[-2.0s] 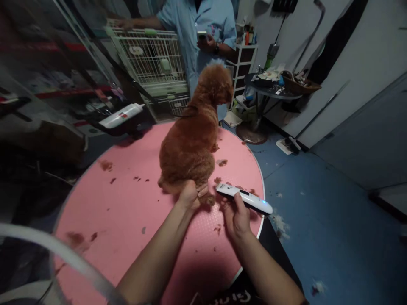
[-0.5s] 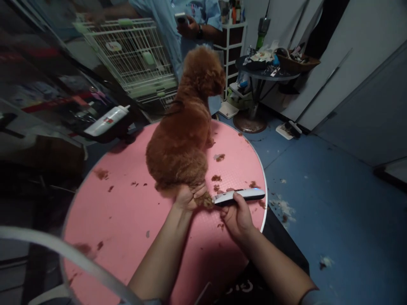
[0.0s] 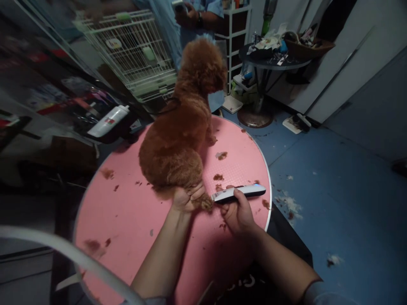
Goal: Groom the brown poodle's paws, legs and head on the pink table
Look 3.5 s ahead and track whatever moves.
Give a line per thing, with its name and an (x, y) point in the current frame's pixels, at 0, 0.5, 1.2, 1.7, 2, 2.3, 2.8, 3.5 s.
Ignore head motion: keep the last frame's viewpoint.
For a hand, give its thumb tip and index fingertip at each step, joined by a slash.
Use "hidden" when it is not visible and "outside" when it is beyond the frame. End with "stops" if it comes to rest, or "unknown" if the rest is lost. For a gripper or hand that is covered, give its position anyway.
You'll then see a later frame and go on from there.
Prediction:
white electric pet clipper: (239, 193) (238, 190) (251, 243) (245, 241) (240, 245) (236, 247) (234, 244) (284, 218)
brown poodle: (178, 131) (180, 134) (181, 135) (179, 135) (178, 136) (178, 138) (181, 140) (186, 143)
left hand: (197, 178)/(186, 187) (198, 178)/(189, 184) (202, 177)/(196, 177) unknown
right hand: (231, 189)/(227, 190) (228, 187)/(225, 186) (224, 235)/(237, 220) (222, 232)/(235, 218) (216, 233)/(229, 219) (214, 232)/(227, 219) (212, 238)/(224, 225) (260, 216)/(268, 199)

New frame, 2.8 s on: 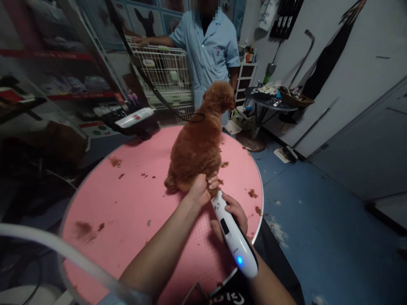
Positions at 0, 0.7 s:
white electric pet clipper: (233, 233) (275, 218)
left hand: (212, 177)/(212, 174) (225, 157)/(227, 165)
right hand: (213, 228)/(226, 214) (256, 215)/(262, 202)

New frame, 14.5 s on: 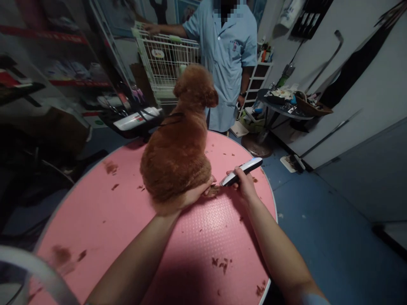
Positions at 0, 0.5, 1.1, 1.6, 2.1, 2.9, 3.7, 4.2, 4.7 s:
white electric pet clipper: (242, 171) (236, 174) (249, 176) (250, 182) (246, 180) (246, 176) (225, 164) (235, 169) hidden
right hand: (233, 166)/(232, 173) (230, 168)/(230, 175) (242, 179)/(243, 173) (242, 188)/(249, 177) (239, 185)/(244, 175) (238, 183)/(241, 171) (223, 176)/(218, 168) (230, 175)/(229, 170) unknown

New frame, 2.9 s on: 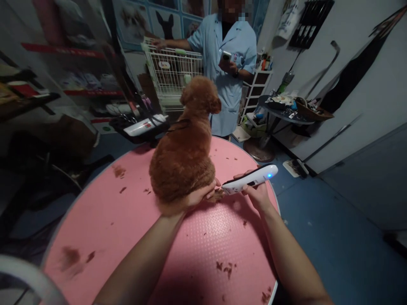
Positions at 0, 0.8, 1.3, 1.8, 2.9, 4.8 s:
white electric pet clipper: (249, 179) (229, 167) (238, 172) hidden (248, 182) (246, 176)
right hand: (241, 186)/(244, 174) (226, 179)/(222, 172) (234, 178)/(232, 173) unknown

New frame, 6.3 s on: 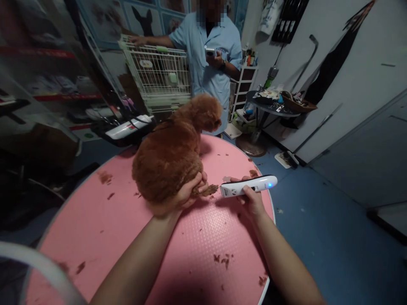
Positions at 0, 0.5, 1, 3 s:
white electric pet clipper: (249, 186) (245, 186) (248, 186) (236, 175)
left hand: (204, 173)/(204, 181) (208, 175)/(204, 187) (209, 176)/(202, 189) unknown
right hand: (243, 187)/(244, 180) (241, 188)/(241, 181) (238, 186)/(242, 181) (231, 171)/(232, 175)

